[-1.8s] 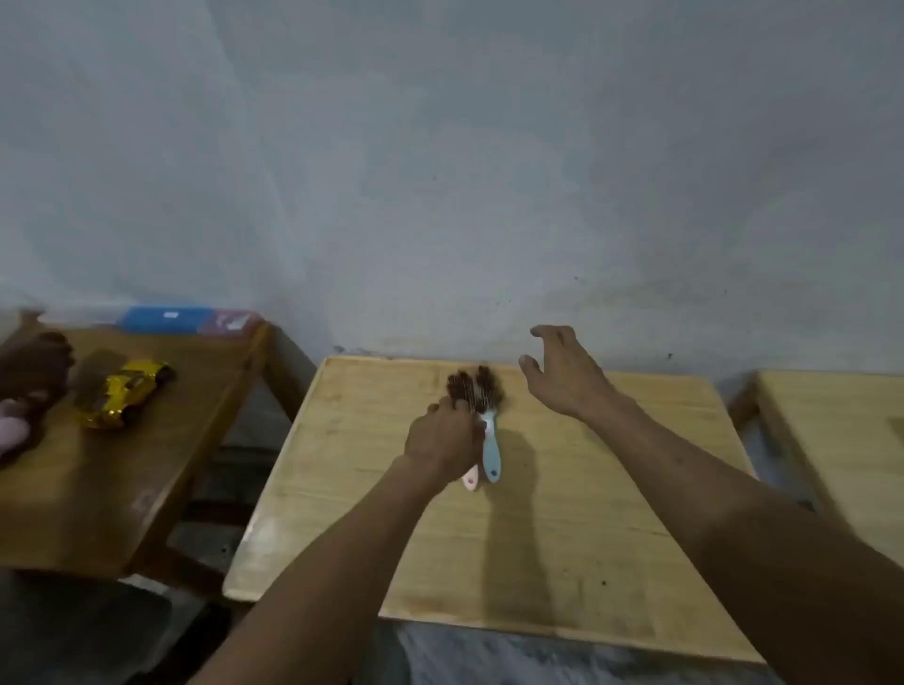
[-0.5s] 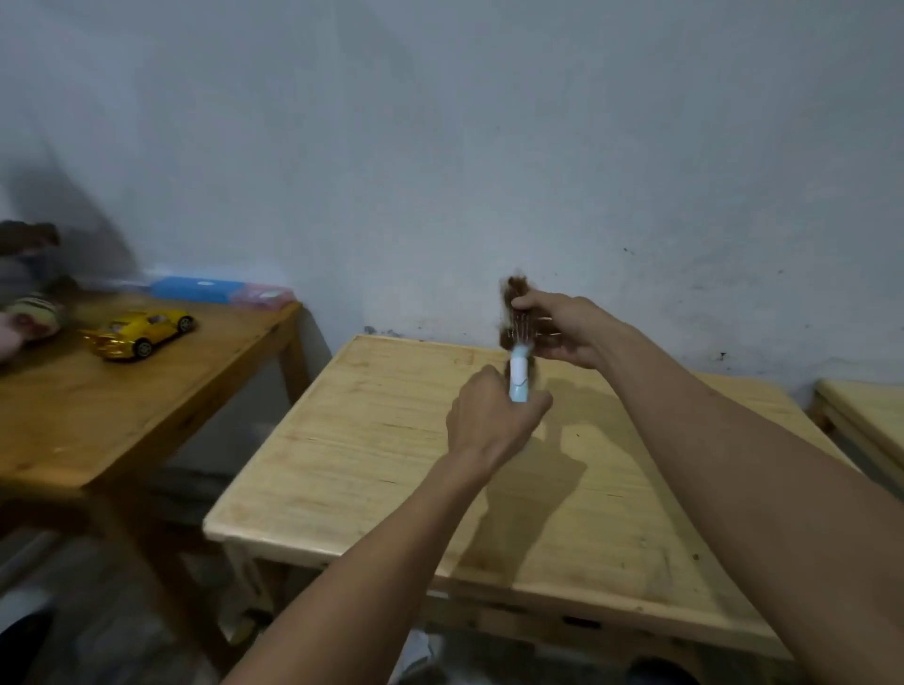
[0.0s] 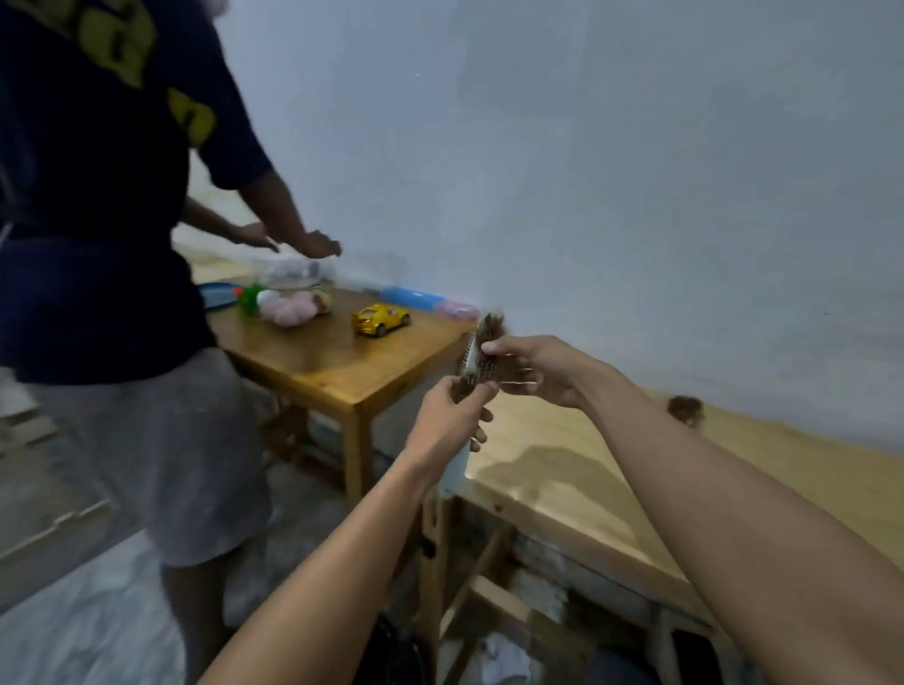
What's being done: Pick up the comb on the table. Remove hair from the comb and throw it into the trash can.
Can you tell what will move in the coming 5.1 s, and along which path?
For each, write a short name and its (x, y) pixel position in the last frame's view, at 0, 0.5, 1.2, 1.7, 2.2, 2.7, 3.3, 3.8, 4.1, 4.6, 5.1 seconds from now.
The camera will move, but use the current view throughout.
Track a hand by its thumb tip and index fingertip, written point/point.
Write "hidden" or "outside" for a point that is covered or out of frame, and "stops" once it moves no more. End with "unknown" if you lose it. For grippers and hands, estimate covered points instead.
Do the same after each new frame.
light blue hairbrush: (468, 391) (368, 489) (328, 616) (305, 657) (288, 676) outside (259, 647) (249, 648) (286, 625) outside (284, 613)
clump of brown hair: (484, 347) (389, 450) (345, 603) (334, 627) (317, 649) (288, 661) (302, 635) (299, 645) (304, 637) (316, 634) (314, 660)
left hand: (494, 382)/(482, 391) (402, 475)/(387, 481) (346, 600)/(325, 633) (326, 644)/(296, 667) (304, 684)/outside outside (268, 667)/(248, 669) (259, 664)/(241, 670) (291, 645)/(275, 645) outside (304, 619)/(298, 641)
right hand: (484, 353)/(486, 361) (402, 428)/(402, 428) (363, 571)/(361, 583) (360, 594)/(353, 601) (374, 585)/(365, 581) (371, 580)/(363, 584) (338, 607)/(334, 609) (351, 631)/(336, 605) (310, 611)/(303, 610) (352, 580)/(349, 596) (310, 648)/(302, 635)

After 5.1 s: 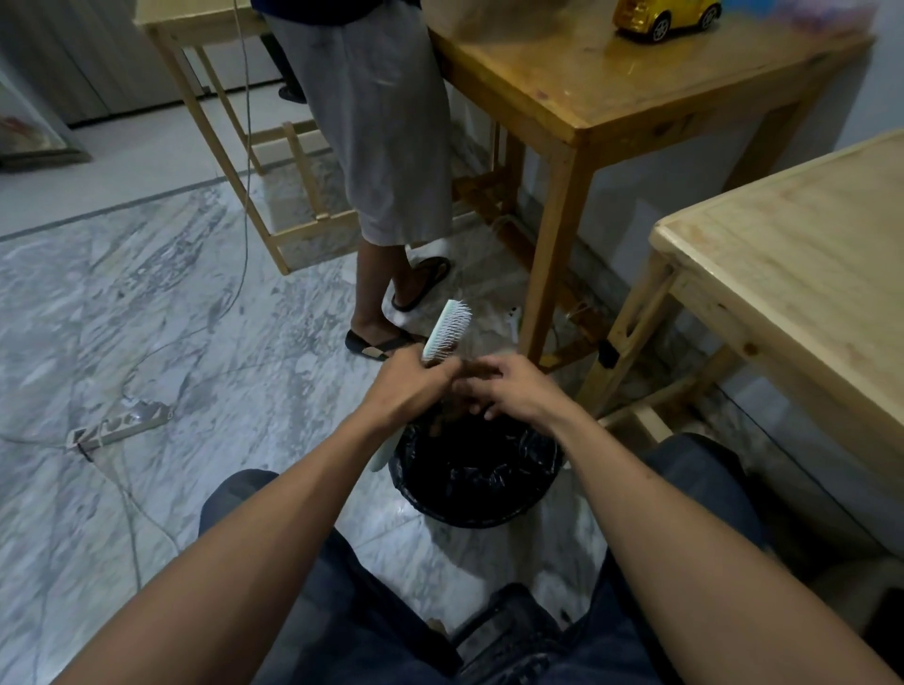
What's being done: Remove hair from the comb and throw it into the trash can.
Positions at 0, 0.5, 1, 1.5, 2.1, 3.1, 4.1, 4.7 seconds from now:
light blue hairbrush: (438, 346) (410, 350) (426, 351) (436, 355) (427, 354) (426, 361) (415, 356) (444, 346)
clump of brown hair: (459, 398) (472, 394) (442, 403) (439, 406) (456, 401) (446, 412) (454, 411) (463, 426)
left hand: (455, 360)/(446, 377) (403, 323)/(407, 375) (411, 367)/(420, 385) (423, 363)/(438, 361) (404, 380)/(432, 359) (406, 376)/(424, 370) (398, 368)/(407, 366) (411, 363)/(438, 348)
right hand: (457, 387)/(453, 373) (499, 414)/(501, 387) (468, 352)/(467, 362) (458, 383)/(459, 346) (501, 349)/(500, 366) (475, 388)/(485, 354) (478, 373)/(468, 370) (460, 367)/(455, 369)

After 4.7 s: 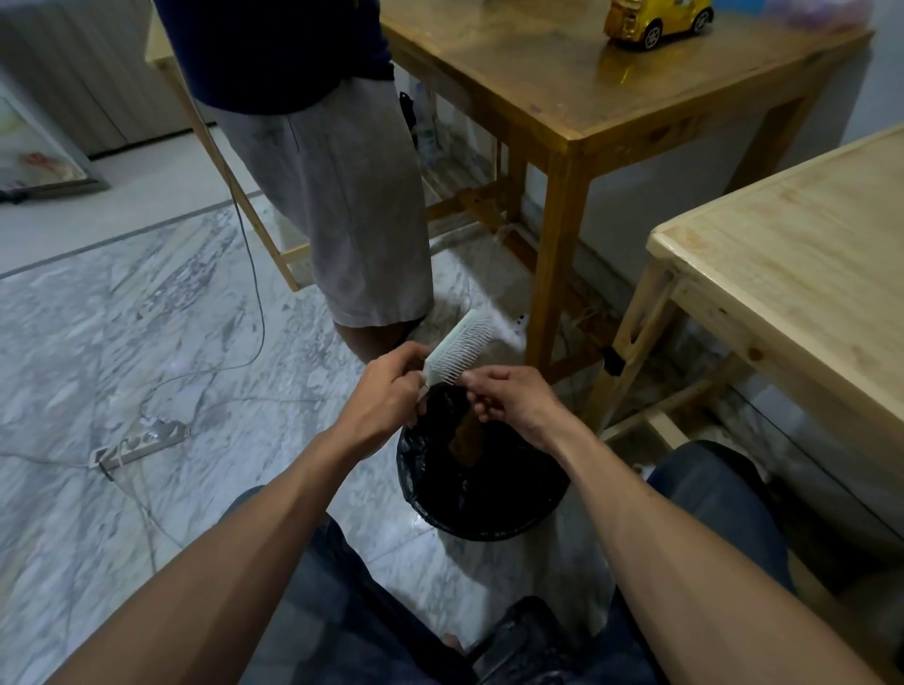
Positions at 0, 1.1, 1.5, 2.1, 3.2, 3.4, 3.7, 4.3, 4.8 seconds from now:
light blue hairbrush: (446, 360) (447, 366) (432, 372) (440, 356) (437, 345) (434, 343) (439, 347) (381, 357) (419, 329)
left hand: (413, 378)/(440, 362) (438, 383)/(433, 380) (411, 385)/(411, 414) (414, 373)/(423, 401) (407, 364)/(410, 388) (406, 362)/(408, 387) (407, 364)/(409, 390) (365, 371)/(350, 381) (398, 347)/(396, 373)
right hand: (463, 380)/(458, 383) (473, 350)/(472, 359) (492, 381)/(486, 381) (465, 345)/(449, 373) (479, 309)/(491, 305) (498, 325)/(488, 319) (436, 380)/(430, 369) (482, 334)/(476, 332) (479, 338)/(478, 329)

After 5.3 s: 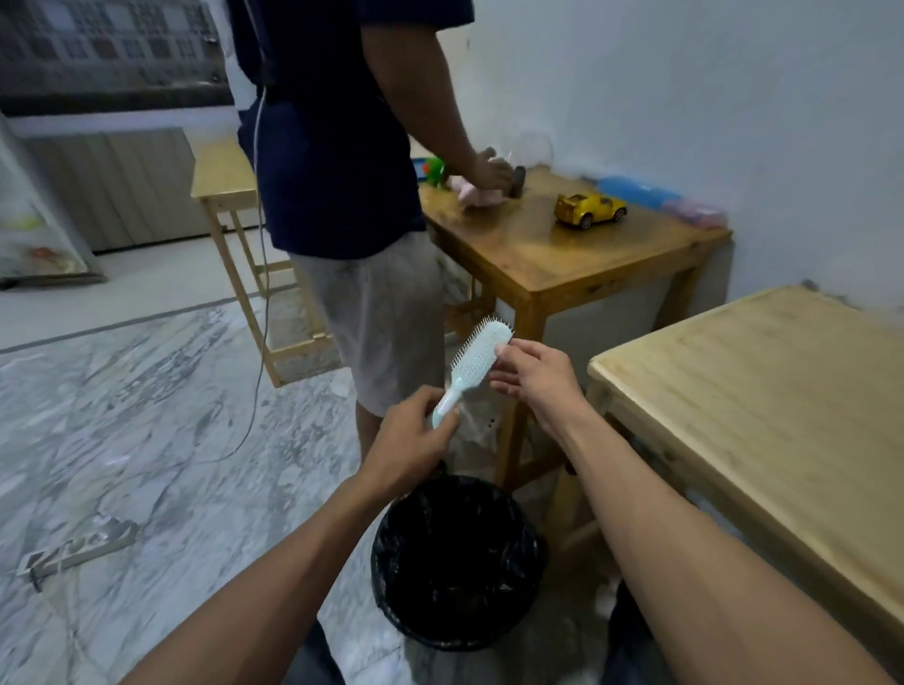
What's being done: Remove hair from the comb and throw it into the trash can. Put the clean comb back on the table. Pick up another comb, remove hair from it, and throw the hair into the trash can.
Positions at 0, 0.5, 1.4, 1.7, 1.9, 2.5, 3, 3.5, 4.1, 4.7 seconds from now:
light blue hairbrush: (465, 374) (706, 296) outside outside outside outside outside outside hidden hidden
pink hairbrush: hidden outside outside outside outside outside (553, 429) (439, 493) (406, 497) (402, 497)
clump of brown hair: hidden outside outside outside outside outside (599, 361) (447, 478) (414, 483) (424, 487)
left hand: (459, 408)/(458, 401) (695, 330)/(681, 307) outside/(891, 376) outside outside outside (608, 374)/(598, 414) (457, 484)/(440, 515) (427, 504)/(397, 518) (412, 496)/(385, 519)
right hand: (495, 350)/(495, 348) (770, 268)/(752, 275) outside outside outside outside (626, 363)/(619, 353) (490, 476)/(483, 472) (469, 493)/(460, 482) (502, 470)/(506, 475)

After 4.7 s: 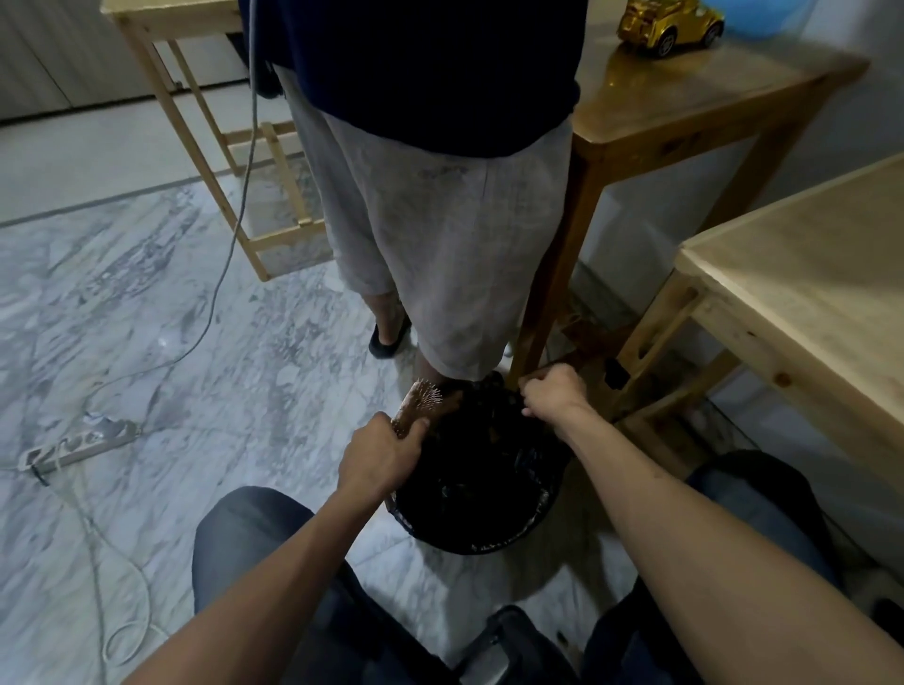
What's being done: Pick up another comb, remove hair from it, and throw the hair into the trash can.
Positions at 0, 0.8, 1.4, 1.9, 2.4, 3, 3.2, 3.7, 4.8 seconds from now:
pink hairbrush: (410, 414) (401, 402) (427, 400) (420, 402) (429, 398) (426, 399) (443, 398) (410, 388) (411, 397)
clump of brown hair: (435, 403) (484, 408) (449, 391) (447, 401) (449, 395) (448, 397) (459, 395) (456, 388) (480, 412)
left hand: (422, 414)/(391, 438) (416, 399)/(378, 422) (447, 398)/(411, 422) (428, 410)/(401, 421) (436, 407)/(414, 420) (420, 404)/(415, 418) (438, 403)/(432, 415) (406, 405)/(397, 409) (402, 401)/(403, 418)
right hand: (525, 382)/(529, 387) (524, 406)/(516, 406) (477, 404)/(473, 401) (481, 381)/(480, 398) (464, 388)/(465, 410) (501, 404)/(496, 411) (452, 406)/(448, 404) (482, 369)/(475, 380) (512, 378)/(508, 384)

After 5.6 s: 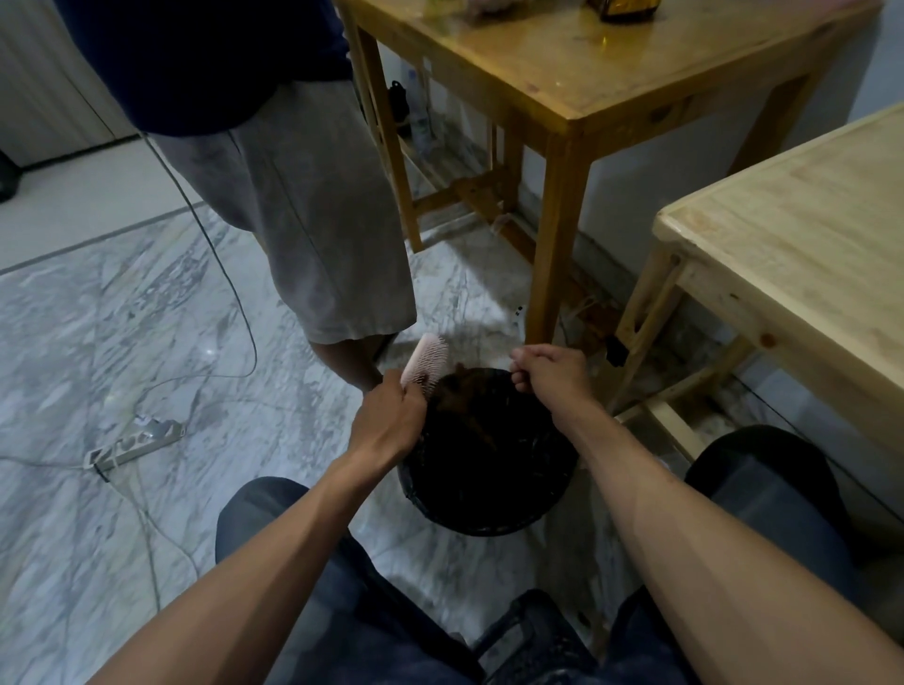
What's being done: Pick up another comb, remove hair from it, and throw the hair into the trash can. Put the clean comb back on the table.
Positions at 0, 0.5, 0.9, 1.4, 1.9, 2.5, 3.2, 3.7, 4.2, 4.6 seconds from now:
pink hairbrush: (420, 373) (418, 369) (438, 373) (436, 369) (440, 374) (448, 382) (471, 342) (604, 197) outside outside
left hand: (412, 378)/(410, 384) (408, 372)/(409, 378) (427, 374)/(431, 377) (427, 400)/(433, 382) (434, 400)/(435, 384) (434, 408)/(439, 394) (464, 379)/(454, 382) (587, 243)/(574, 253) outside outside
right hand: (517, 354)/(510, 364) (484, 354)/(482, 362) (471, 404)/(475, 353) (515, 352)/(507, 355) (487, 392)/(490, 364) (501, 344)/(490, 370) (506, 277)/(503, 284) (685, 74)/(674, 97) outside outside

